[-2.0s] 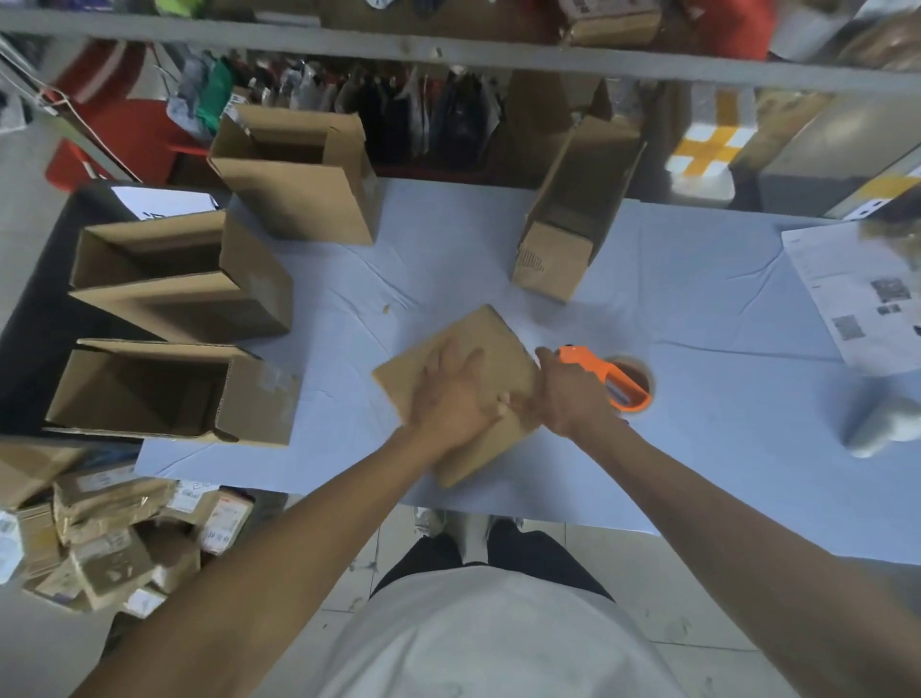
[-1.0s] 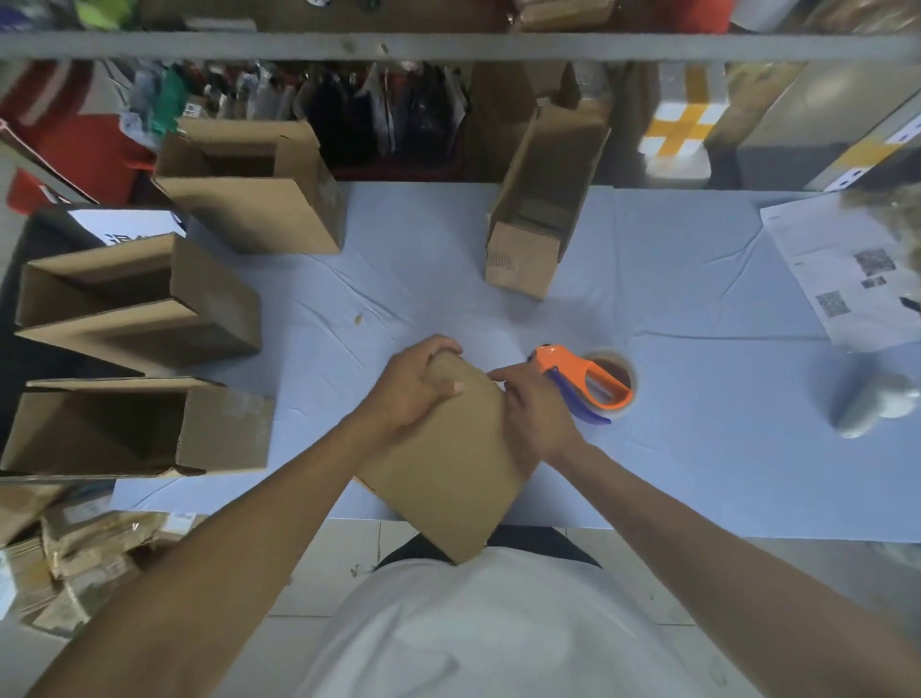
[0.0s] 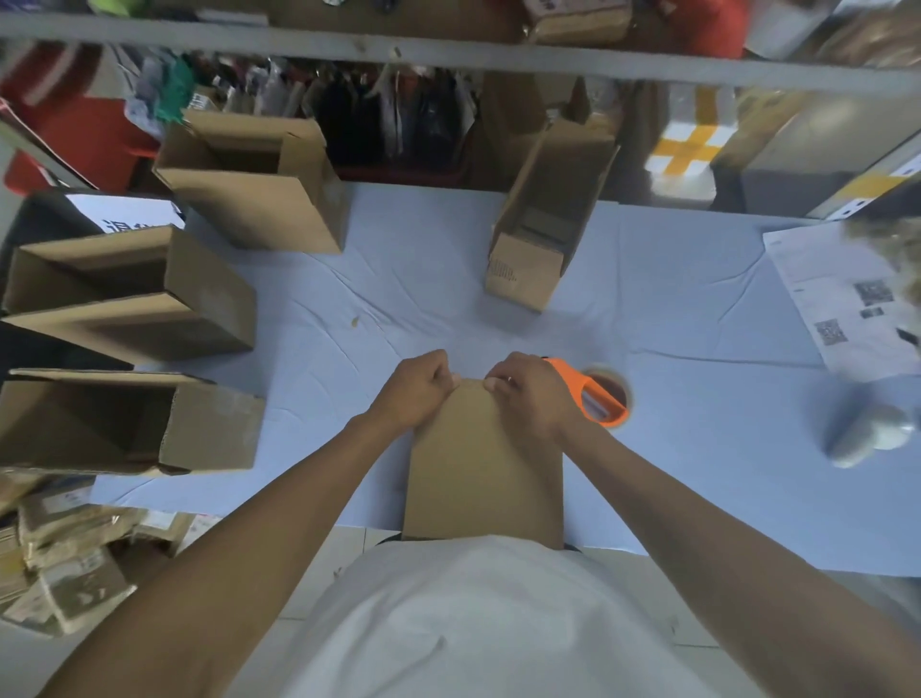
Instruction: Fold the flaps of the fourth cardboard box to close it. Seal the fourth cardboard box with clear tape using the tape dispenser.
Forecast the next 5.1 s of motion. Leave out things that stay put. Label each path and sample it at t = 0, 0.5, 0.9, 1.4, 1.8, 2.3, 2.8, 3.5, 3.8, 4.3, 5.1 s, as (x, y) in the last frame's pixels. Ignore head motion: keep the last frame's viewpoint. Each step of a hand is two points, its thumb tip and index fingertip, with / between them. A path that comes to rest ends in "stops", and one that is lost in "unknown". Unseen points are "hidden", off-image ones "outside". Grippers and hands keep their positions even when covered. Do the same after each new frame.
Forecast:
brown cardboard box: (484, 461) (487, 449) (444, 417) (447, 402) (464, 406) stops
orange and blue tape dispenser: (590, 393) (590, 393) (590, 393) (579, 395) (616, 430) (590, 416) (584, 388) (576, 387) (621, 406) (617, 417) (631, 392)
left hand: (451, 377)/(437, 385) (503, 430)/(473, 370) (493, 430)/(515, 371) (529, 459)/(536, 389) (537, 392)/(545, 381) (555, 381)/(561, 386) (526, 353)/(538, 363) (509, 368)/(511, 381) (505, 370)/(501, 386) (484, 377)/(480, 387) (558, 380)/(560, 384)
right hand: (493, 379)/(486, 386) (492, 386)/(487, 383) (518, 395)/(521, 397) (594, 432)/(554, 378) (600, 457)/(627, 435) (582, 452)/(600, 401) (580, 432)/(587, 370) (592, 422)/(586, 382) (625, 440)/(622, 397) (644, 443)/(630, 413) (623, 429)/(625, 374)

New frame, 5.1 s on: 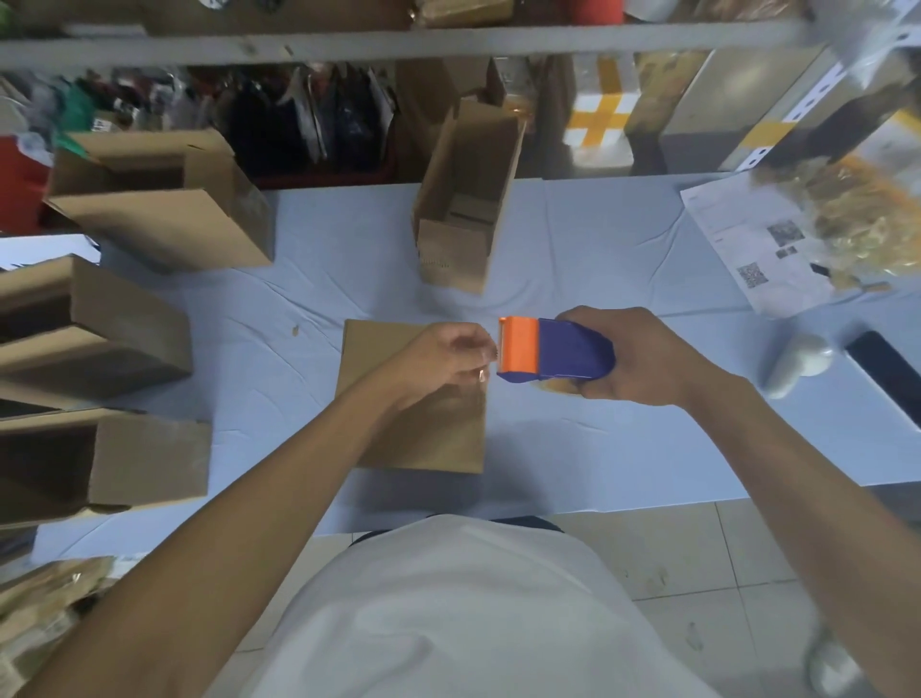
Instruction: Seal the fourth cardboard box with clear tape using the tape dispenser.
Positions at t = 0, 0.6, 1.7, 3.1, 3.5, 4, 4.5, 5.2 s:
brown cardboard box: (412, 397) (412, 397) (416, 393) (411, 399) (411, 399) (411, 399) (408, 400) (389, 391)
orange and blue tape dispenser: (555, 353) (546, 377) (545, 387) (533, 400) (526, 400) (565, 419) (533, 417) (548, 366)
left hand: (492, 354)/(496, 357) (455, 374)/(442, 358) (498, 369)/(484, 382) (467, 381)/(482, 384) (464, 396)/(466, 394) (441, 400)/(436, 411) (470, 396)/(463, 403) (456, 435)/(463, 429)
right hand: (555, 389)/(551, 337) (552, 404)/(550, 367) (559, 402)/(555, 381) (530, 441)/(529, 379) (543, 436)/(531, 386) (593, 453)/(571, 408) (560, 444)/(546, 408) (545, 388)/(530, 362)

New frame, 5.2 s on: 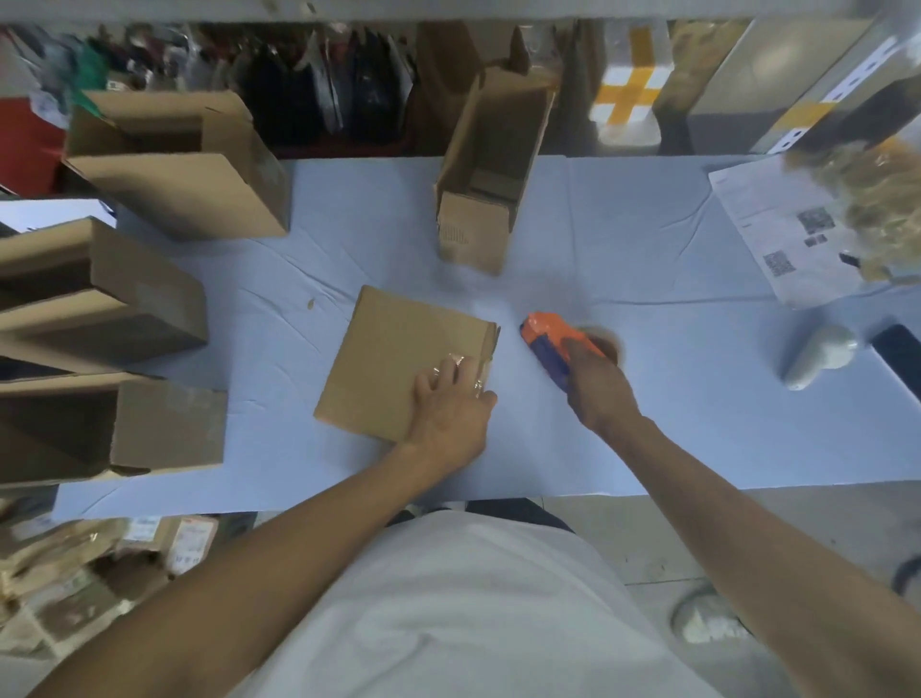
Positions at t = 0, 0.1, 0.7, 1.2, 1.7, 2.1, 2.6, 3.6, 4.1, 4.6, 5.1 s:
brown cardboard box: (407, 367) (404, 361) (370, 375) (418, 469) (419, 462) (426, 445) (418, 349) (433, 393) (435, 421) (432, 412) (438, 402)
left hand: (473, 413)/(479, 407) (450, 422)/(470, 405) (369, 372)/(368, 368) (398, 421)/(405, 421) (402, 413)/(408, 414) (410, 387)/(417, 393) (432, 344)/(379, 282) (440, 389)/(402, 325) (437, 357)/(426, 343) (420, 332)/(434, 341) (491, 405)/(461, 333)
right hand: (564, 370)/(549, 343) (558, 380)/(554, 349) (394, 376)/(399, 331) (416, 417)/(408, 422) (423, 406)/(418, 409) (432, 388)/(429, 393) (494, 291)/(509, 270) (490, 355)/(480, 334) (463, 344)/(453, 352) (450, 337)/(444, 346) (510, 342)/(513, 360)

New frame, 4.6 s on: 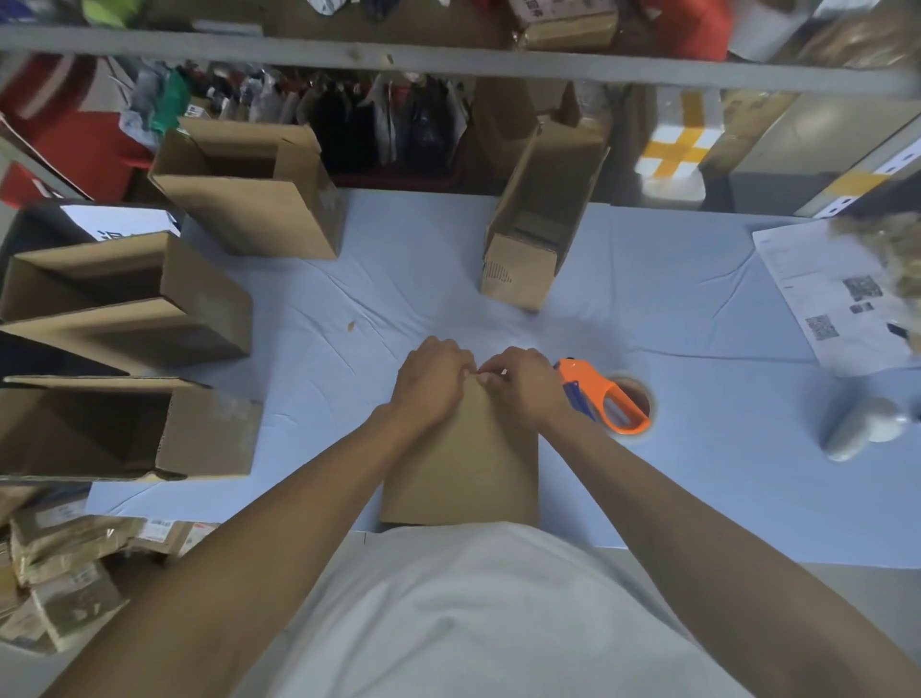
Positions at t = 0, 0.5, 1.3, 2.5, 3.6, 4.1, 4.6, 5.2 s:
brown cardboard box: (463, 446) (471, 437) (443, 416) stops
orange and blue tape dispenser: (604, 397) (604, 397) (566, 374) (611, 380) (568, 392) (604, 399) (570, 434) (613, 446)
left hand: (460, 365)/(472, 375) (524, 445)/(499, 371) (510, 352)/(517, 363) (462, 375)/(458, 386) (524, 389)/(524, 375) (512, 386)/(518, 378) (506, 395)/(507, 396) (484, 429)/(476, 429)
right hand: (488, 374)/(481, 381) (548, 384)/(548, 402) (560, 408)/(571, 365) (628, 411)/(610, 371) (549, 387)/(563, 376) (610, 410)/(605, 380) (572, 433)/(556, 378) (608, 451)/(595, 406)

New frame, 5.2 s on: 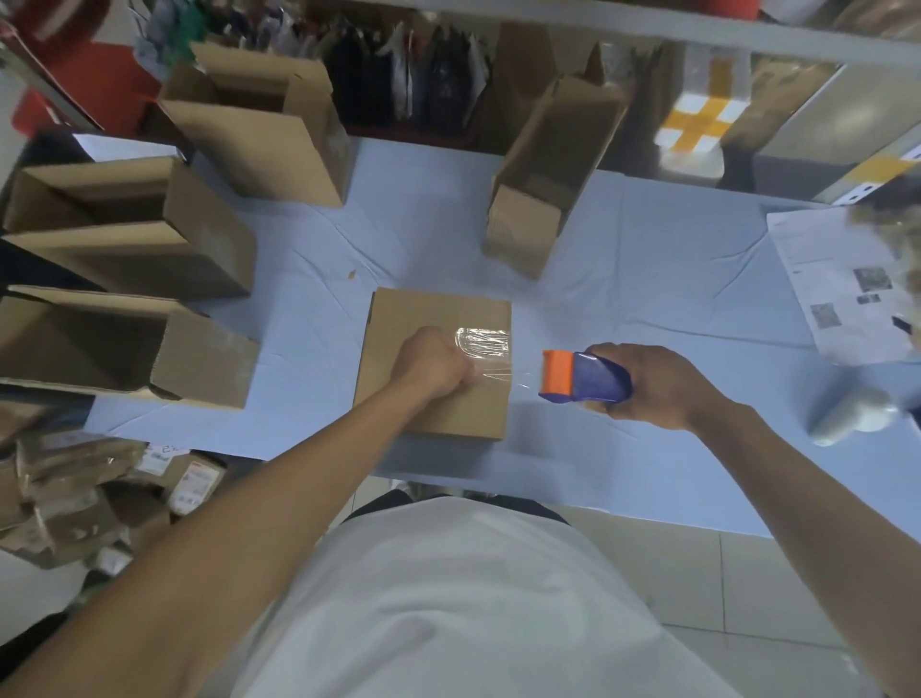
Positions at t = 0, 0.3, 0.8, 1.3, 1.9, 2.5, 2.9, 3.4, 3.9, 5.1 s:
brown cardboard box: (435, 363) (434, 361) (432, 362) (430, 363) (422, 370) (454, 434) (464, 338) (463, 356) (467, 355) (408, 327)
orange and blue tape dispenser: (586, 377) (567, 384) (573, 400) (553, 357) (568, 371) stops
left hand: (471, 377)/(464, 378) (476, 361)/(455, 345) (509, 393)/(500, 381) (503, 385)/(517, 379) (471, 341)/(479, 310) (443, 377)/(436, 366) (462, 347)/(448, 345) (473, 386)/(471, 294) (471, 355)/(474, 293) (350, 328)/(327, 274)
right hand: (592, 410)/(583, 365) (581, 413)/(570, 377) (562, 408)/(575, 384) (544, 370)/(561, 371) (491, 347)/(492, 343) (464, 365)/(458, 374) (476, 341)/(478, 343) (465, 375)/(463, 324) (472, 337)/(467, 308) (456, 323)/(455, 320)

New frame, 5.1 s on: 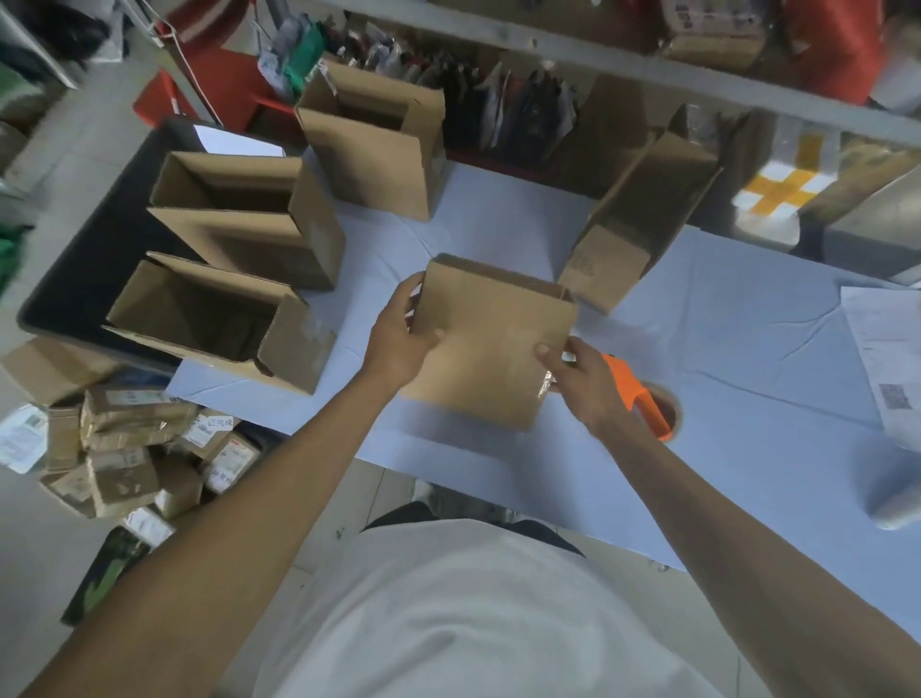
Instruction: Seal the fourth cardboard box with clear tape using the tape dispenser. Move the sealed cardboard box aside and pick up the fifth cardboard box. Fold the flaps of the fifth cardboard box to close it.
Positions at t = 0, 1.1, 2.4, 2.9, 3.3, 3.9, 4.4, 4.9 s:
brown cardboard box: (485, 343) (444, 224) stops
orange and blue tape dispenser: (636, 396) (636, 396) (636, 396) (636, 396) (635, 398) (672, 395) (647, 407) (650, 420)
brown cardboard box: (638, 222) (647, 216) (533, 412) (505, 395) (516, 393) (524, 391) stops
left hand: (440, 335)/(427, 282) (612, 252)/(628, 216) (511, 408)/(451, 337) (472, 377)/(434, 345) (481, 371)/(484, 333) (643, 354)/(653, 366) (588, 379)/(596, 378) (565, 384)/(570, 391)
right hand: (539, 346)/(536, 343) (633, 272)/(665, 234) (587, 420)/(623, 401) (556, 402)/(555, 408) (605, 421)/(625, 383) (664, 429)/(685, 394) (649, 441)/(655, 402) (655, 450)/(656, 416)

